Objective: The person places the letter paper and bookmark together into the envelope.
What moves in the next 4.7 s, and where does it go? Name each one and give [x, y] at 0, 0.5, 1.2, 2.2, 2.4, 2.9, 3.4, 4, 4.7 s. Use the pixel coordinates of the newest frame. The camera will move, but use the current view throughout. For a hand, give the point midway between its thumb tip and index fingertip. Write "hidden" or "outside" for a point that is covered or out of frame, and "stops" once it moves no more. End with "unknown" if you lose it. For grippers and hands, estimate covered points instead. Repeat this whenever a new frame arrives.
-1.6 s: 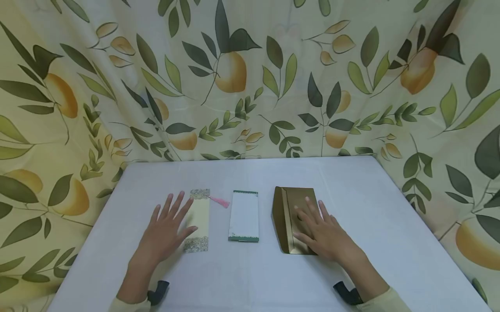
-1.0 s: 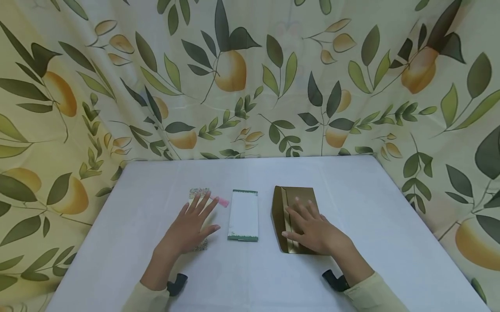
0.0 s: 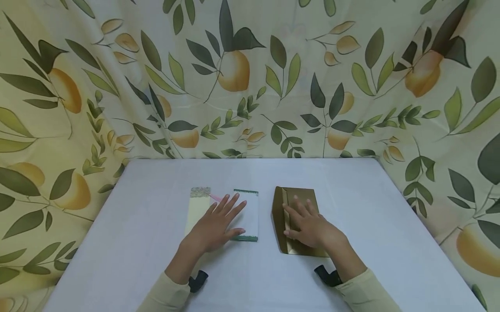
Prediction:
left hand: [254, 216] [269, 217] [292, 219] [295, 224] [293, 225] [291, 226] unknown

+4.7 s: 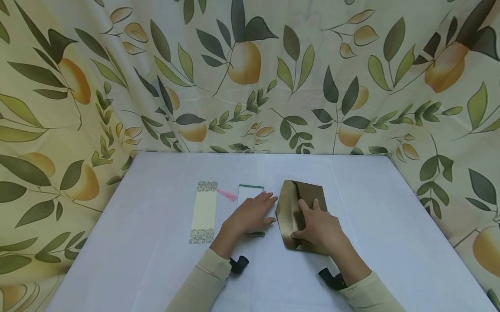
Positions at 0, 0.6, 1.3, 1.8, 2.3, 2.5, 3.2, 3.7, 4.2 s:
white folded letter paper with green edges: [251, 208] [251, 208] [251, 210] [251, 209] [253, 208] [253, 207] [262, 202] [273, 208] [279, 206]
left hand: [285, 208] [265, 202] [260, 201] [261, 205] [259, 205] [258, 204] [269, 199] [277, 203] [280, 201]

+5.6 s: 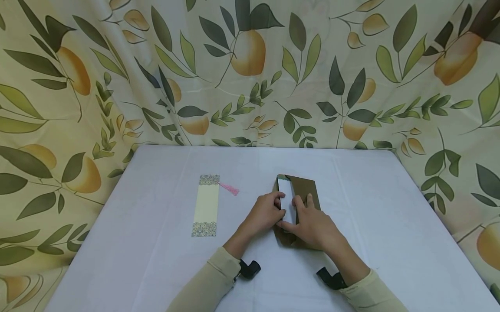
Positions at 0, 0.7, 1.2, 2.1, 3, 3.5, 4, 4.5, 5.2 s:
left hand: [293, 203] [300, 210] [296, 207] [247, 184] [216, 185] [217, 189] [220, 190] [223, 191] [220, 194]

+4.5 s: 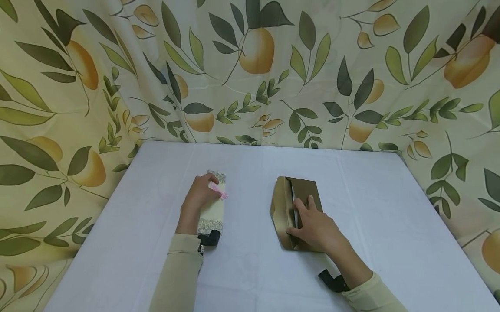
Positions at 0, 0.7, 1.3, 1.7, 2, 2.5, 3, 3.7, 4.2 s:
cream bookmark with pink tassel: [213, 203] [214, 202] [214, 201] [220, 194] [225, 192] [231, 192] [234, 193] [239, 194] [242, 195]
left hand: [227, 189] [224, 192] [224, 188] [229, 182] [232, 179] [237, 180] [241, 180] [246, 181] [249, 182]

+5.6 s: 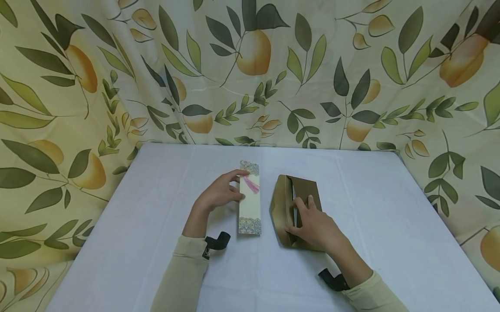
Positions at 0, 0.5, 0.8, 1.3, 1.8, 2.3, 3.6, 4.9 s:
cream bookmark with pink tassel: [249, 198] [252, 198] [251, 198] [254, 201] [262, 205] [264, 207] [276, 214] [277, 214]
left hand: [256, 185] [258, 186] [258, 186] [261, 187] [268, 192] [271, 191] [282, 198] [282, 199]

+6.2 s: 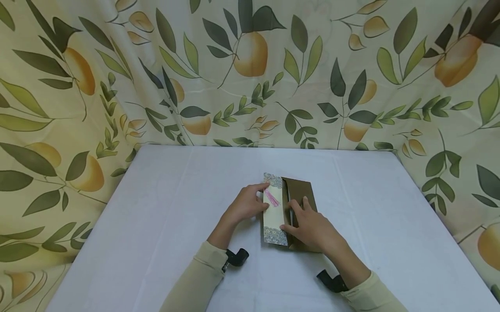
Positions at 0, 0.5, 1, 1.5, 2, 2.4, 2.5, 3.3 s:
left hand: [278, 194] [282, 196] [283, 197] [285, 203] [288, 204] [290, 208] [291, 209] [289, 202]

